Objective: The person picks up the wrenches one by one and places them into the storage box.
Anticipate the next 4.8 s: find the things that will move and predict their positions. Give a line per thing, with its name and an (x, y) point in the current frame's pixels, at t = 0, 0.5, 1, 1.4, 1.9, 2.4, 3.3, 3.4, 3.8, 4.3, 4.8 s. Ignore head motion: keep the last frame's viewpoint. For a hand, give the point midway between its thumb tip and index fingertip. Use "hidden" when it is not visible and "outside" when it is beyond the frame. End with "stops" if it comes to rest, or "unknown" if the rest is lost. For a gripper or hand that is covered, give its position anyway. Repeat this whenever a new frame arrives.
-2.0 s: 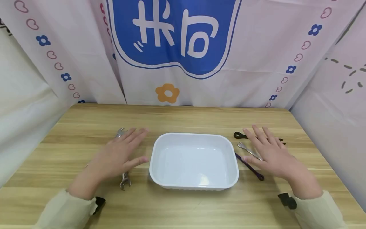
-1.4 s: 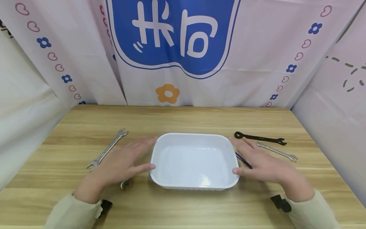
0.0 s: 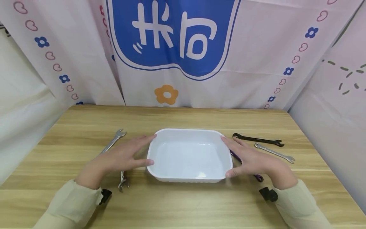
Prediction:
white rectangular storage box: (190, 155) (186, 149) (184, 146) stops
silver open-end wrench: (123, 173) (123, 173) (123, 173) (123, 173) (123, 173) (123, 173) (123, 171) (125, 170) (129, 164) (128, 168) (130, 170)
left hand: (150, 147) (148, 141) (147, 138) (143, 138) (128, 147) (120, 161) (121, 166) (121, 166) (126, 166) (125, 168) (126, 171)
right hand: (218, 153) (214, 146) (212, 142) (211, 143) unknown

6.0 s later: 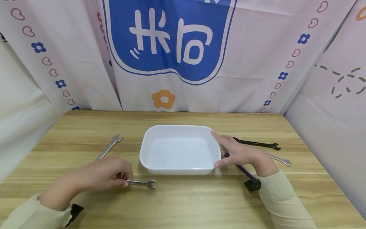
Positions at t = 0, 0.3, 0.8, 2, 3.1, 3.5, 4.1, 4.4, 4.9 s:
silver open-end wrench: (126, 181) (133, 181) (147, 170) (178, 156) (176, 163) stops
left hand: (124, 185) (131, 183) (143, 174) (173, 158) (171, 165) stops

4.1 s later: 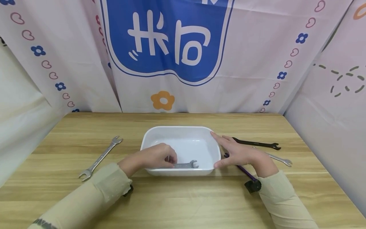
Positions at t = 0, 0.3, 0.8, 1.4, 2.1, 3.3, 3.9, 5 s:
left hand: (169, 167) (170, 166) (170, 166) (170, 156) (136, 141) (107, 151) (106, 152) (99, 164)

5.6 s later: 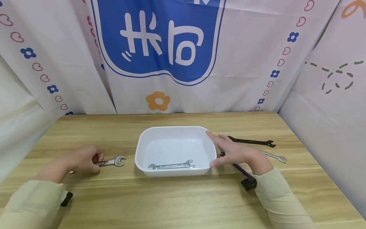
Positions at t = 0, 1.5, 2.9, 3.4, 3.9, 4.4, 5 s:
large silver open-end wrench: (97, 165) (96, 163) (100, 149) (120, 145) (142, 143) (163, 143) (171, 148)
left hand: (93, 166) (95, 166) (101, 152) (121, 148) (142, 146) (161, 146) (169, 150)

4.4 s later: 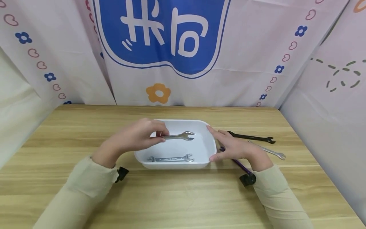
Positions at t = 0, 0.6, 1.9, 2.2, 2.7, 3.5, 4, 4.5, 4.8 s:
large silver open-end wrench: (164, 137) (171, 143) (169, 149) stops
left hand: (162, 140) (169, 145) (166, 150) (166, 150) (165, 151) (164, 147) (158, 136) (149, 131) (146, 135)

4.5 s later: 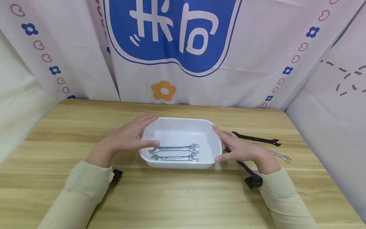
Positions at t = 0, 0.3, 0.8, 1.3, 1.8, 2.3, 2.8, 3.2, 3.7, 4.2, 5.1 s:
left hand: (154, 129) (152, 133) (154, 139) (150, 138) (149, 137) (151, 138) stops

